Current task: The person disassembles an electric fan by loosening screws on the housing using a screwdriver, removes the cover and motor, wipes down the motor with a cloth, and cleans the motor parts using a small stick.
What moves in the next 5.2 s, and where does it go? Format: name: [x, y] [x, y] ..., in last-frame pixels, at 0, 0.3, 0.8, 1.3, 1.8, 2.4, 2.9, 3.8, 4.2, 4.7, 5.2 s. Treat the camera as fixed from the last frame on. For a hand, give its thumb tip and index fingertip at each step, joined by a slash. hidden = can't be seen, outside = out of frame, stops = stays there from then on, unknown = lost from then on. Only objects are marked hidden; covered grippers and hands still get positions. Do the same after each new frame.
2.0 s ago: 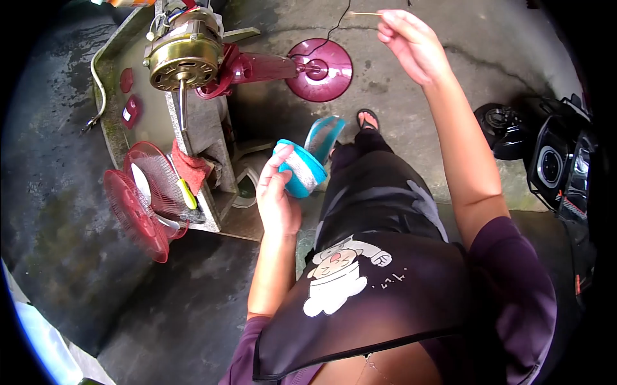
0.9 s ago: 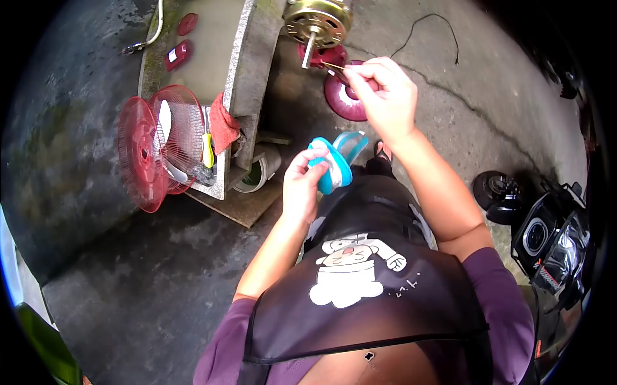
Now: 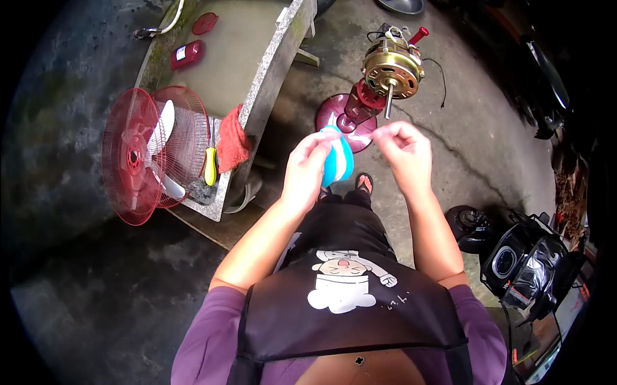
blue and white striped cloth: [337, 159] [352, 154] [344, 159] [340, 171] [342, 165] [317, 180] [327, 179] [273, 190] [279, 186] [270, 184] [293, 129]
thin wooden stick: [361, 135] [378, 136] [381, 131] [385, 127] [389, 122] [372, 182] [365, 101] [351, 97] [346, 95] [410, 96] hidden
left hand: [329, 143]/[338, 135] [349, 163]/[355, 151] [338, 160]/[345, 153] [334, 173]/[341, 166] [334, 171]/[341, 163] [360, 171]/[368, 163] [324, 181]/[331, 172] [298, 184]/[302, 176] [299, 185]/[306, 180] [302, 168]/[308, 161] [359, 87]/[360, 79]
right hand: [382, 130]/[384, 133] [389, 137]/[393, 139] [378, 104]/[383, 105] [364, 107]/[372, 110] [388, 129]/[396, 138] [382, 180]/[385, 176] [382, 105]/[380, 95] [349, 86]/[353, 87] [358, 95]/[357, 85] [418, 103]/[415, 101] [401, 92]/[403, 89]

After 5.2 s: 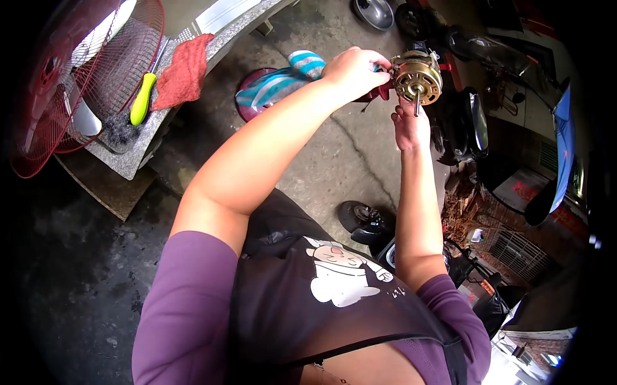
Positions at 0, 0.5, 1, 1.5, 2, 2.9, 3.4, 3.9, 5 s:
blue and white striped cloth: [284, 82] [298, 73] [281, 95] [298, 89] [346, 100] [332, 152] [315, 194] [328, 187] [367, 184]
thin wooden stick: hidden hidden hidden [405, 110] hidden hidden [417, 116] [407, 135] hidden
left hand: [387, 77]/[385, 70] [361, 54]/[355, 54] [382, 79]/[385, 67] [346, 72]/[333, 58] [354, 101]/[351, 93] [332, 149]/[328, 144] [310, 197]/[308, 195] [325, 173]/[322, 173] [373, 165]/[369, 168]
right hand: [401, 96]/[403, 94] [407, 100]/[406, 98] [401, 94]/[403, 96] [411, 117]/[409, 117] [397, 96]/[395, 94] [401, 102]/[400, 101] [413, 124]/[413, 125] [404, 135]/[403, 133] [411, 113]/[407, 114]

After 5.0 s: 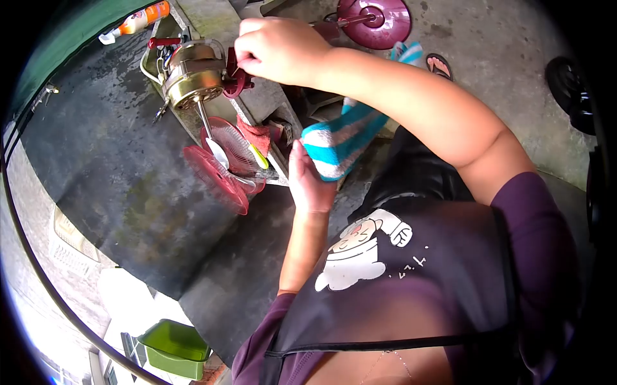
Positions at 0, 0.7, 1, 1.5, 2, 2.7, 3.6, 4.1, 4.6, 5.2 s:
blue and white striped cloth: [345, 137] [351, 151] [352, 138] [354, 138] [348, 130] [352, 116] [361, 135] [357, 136] [351, 139] [353, 142]
thin wooden stick: hidden hidden [268, 9] [228, 7] outside [251, 42] [225, 45] [222, 76] hidden hidden
left hand: [294, 143]/[320, 127] [309, 153]/[334, 143] [308, 151]/[332, 140] [318, 153]/[327, 149] [323, 146]/[331, 144] [325, 142]/[335, 133] [333, 151]/[345, 142] [331, 152]/[343, 144] [326, 147]/[338, 143] [326, 150]/[340, 140]
right hand: [244, 63]/[252, 58] [257, 34]/[266, 30] [284, 2]/[291, 2] [242, 5]/[248, 2] outside [260, 30]/[262, 23] [230, 33]/[233, 29] [225, 62]/[228, 54] [246, 86]/[246, 85] [243, 86]/[241, 84]

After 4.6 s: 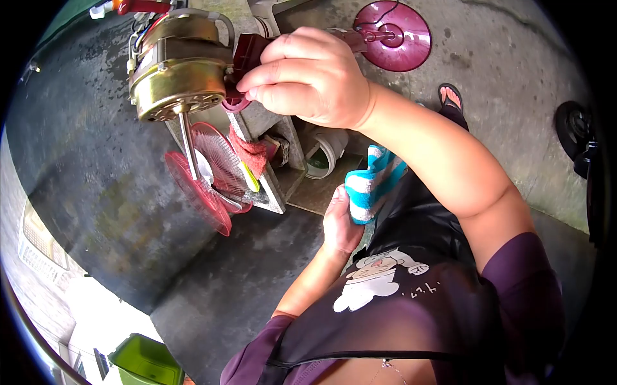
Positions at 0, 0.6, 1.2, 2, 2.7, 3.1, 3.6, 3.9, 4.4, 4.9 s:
blue and white striped cloth: [374, 181] [373, 183] [375, 181] [368, 176] [333, 196] [301, 216] [299, 178] [291, 138] [260, 91] [246, 81]
thin wooden stick: hidden hidden [241, 70] [282, 61] [322, 56] [287, 114] [278, 22] outside outside outside
left hand: [342, 186]/[357, 182] [341, 188]/[358, 178] [341, 189]/[358, 179] [335, 187]/[348, 182] [284, 195]/[309, 182] [246, 206]/[258, 206] [245, 181]/[265, 159] [194, 199]/[197, 170] [200, 75]/[142, 107] [193, 101]/[158, 91]
right hand: [263, 97]/[265, 97] [258, 96]/[256, 93] [250, 44]/[261, 34] [256, 67]/[257, 60] [347, 43]/[363, 29] [307, 88]/[307, 40] [321, 1]/outside outside outside outside

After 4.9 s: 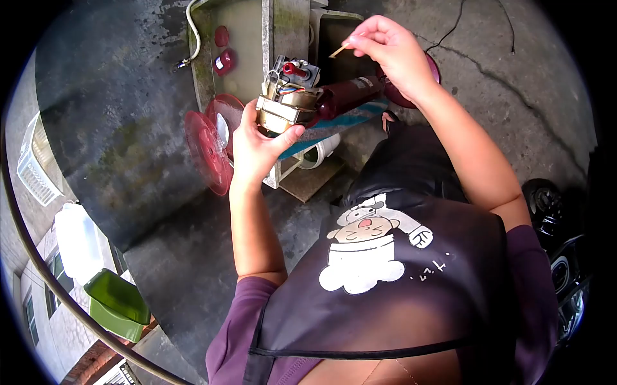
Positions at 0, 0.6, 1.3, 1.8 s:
thin wooden stick: [338, 51] [308, 54] [304, 94] [325, 105]
brass-colored fan motor: [288, 100] [291, 104] [291, 111] [291, 122]
left hand: [304, 128]/[272, 102] [310, 132]/[268, 105] [306, 139]/[266, 107] [306, 149]/[269, 115]
right hand: [353, 38]/[354, 37] [322, 64]/[327, 60] [335, 104]/[333, 97] [345, 109]/[350, 106]

